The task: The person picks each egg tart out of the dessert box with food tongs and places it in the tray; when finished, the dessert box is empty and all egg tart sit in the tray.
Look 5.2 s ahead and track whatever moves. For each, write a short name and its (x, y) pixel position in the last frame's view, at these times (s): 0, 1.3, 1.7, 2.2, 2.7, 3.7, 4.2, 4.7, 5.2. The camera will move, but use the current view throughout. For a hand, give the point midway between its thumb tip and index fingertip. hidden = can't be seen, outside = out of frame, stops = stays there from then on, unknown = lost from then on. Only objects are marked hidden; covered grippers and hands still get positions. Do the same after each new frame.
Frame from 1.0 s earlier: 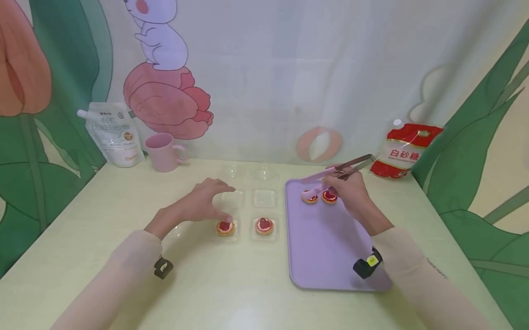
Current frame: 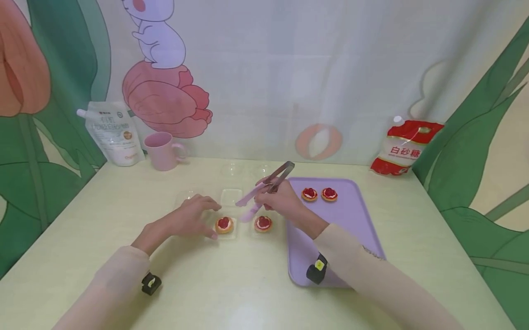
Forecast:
pink-tipped metal food tongs: (264, 188) (241, 198) (242, 198) (252, 190) (287, 173) (335, 188) (332, 190) (334, 184) (337, 183)
egg tart with red topping: (224, 225) (225, 223) (225, 222) (232, 212) (262, 194) (312, 210) stops
right hand: (258, 191) (235, 204) (235, 205) (245, 194) (275, 179) (319, 193) (317, 193) (320, 189) (321, 187)

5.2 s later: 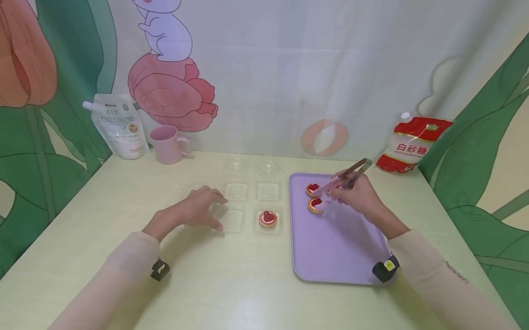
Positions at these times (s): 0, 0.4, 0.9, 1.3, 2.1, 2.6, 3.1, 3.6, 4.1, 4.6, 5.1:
pink-tipped metal food tongs: (342, 180) (342, 177) (339, 177) (316, 181) (294, 194) (292, 196) (290, 196) (297, 190) (343, 172) (375, 183) (364, 190)
egg tart with red topping: (267, 218) (267, 218) (267, 218) (267, 218) (267, 218) (268, 219) (269, 218) (274, 210) (312, 188) (341, 197) (336, 206)
left hand: (228, 211) (229, 210) (237, 201) (257, 206) (264, 212) stops
right hand: (326, 184) (326, 181) (322, 179) (303, 183) (284, 197) (282, 199) (282, 200) (287, 193) (325, 176) (352, 186) (346, 192)

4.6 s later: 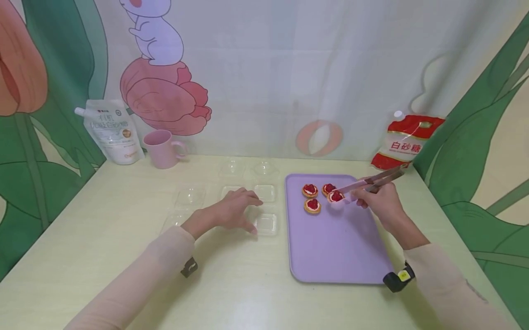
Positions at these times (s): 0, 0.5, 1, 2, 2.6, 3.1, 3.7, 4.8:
pink-tipped metal food tongs: (369, 182) (359, 189) (361, 188) (363, 185) (387, 177) (425, 187) (422, 202) (410, 213)
right hand: (347, 186) (342, 192) (342, 190) (344, 186) (366, 177) (401, 180) (406, 194) (402, 214)

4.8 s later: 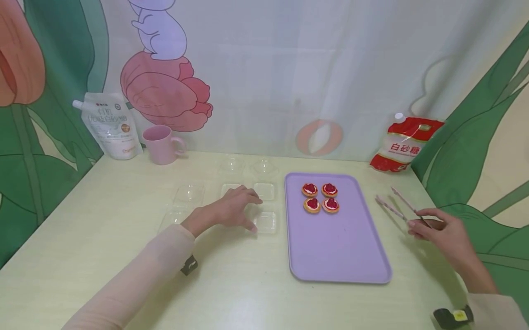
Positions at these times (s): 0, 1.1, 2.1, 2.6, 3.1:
pink-tipped metal food tongs: (409, 214) (401, 218) (401, 221) (405, 225) (406, 224)

